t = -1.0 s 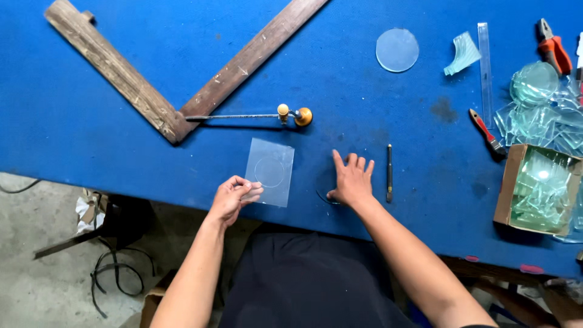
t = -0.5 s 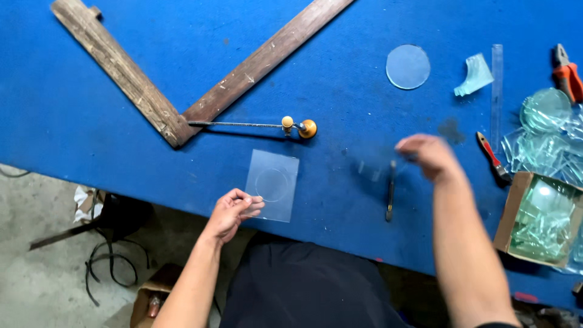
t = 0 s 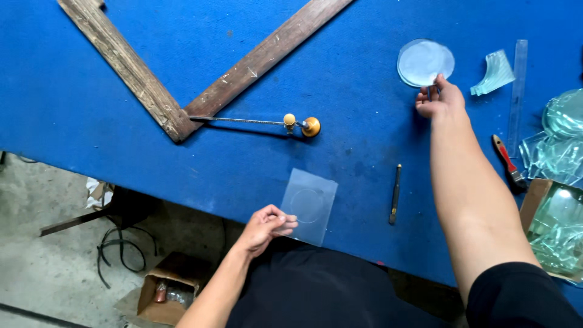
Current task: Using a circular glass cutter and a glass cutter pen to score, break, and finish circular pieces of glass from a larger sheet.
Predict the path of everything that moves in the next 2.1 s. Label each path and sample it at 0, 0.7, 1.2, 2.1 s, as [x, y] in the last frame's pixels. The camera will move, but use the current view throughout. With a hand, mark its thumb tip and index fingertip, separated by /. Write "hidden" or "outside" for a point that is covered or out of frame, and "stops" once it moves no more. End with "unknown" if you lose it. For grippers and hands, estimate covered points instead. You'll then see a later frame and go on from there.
square glass sheet with scored circle: [307, 207] [324, 208] [317, 226] [340, 214]
dark glass cutter pen: [395, 194] [392, 190] [357, 246] [377, 272]
left hand: [286, 217]/[285, 216] [303, 216]/[302, 215] [301, 244]/[296, 238] [327, 234]/[320, 225]
right hand: [439, 71]/[434, 81] [389, 202]/[396, 198] [357, 252]/[354, 247] [375, 278]/[371, 272]

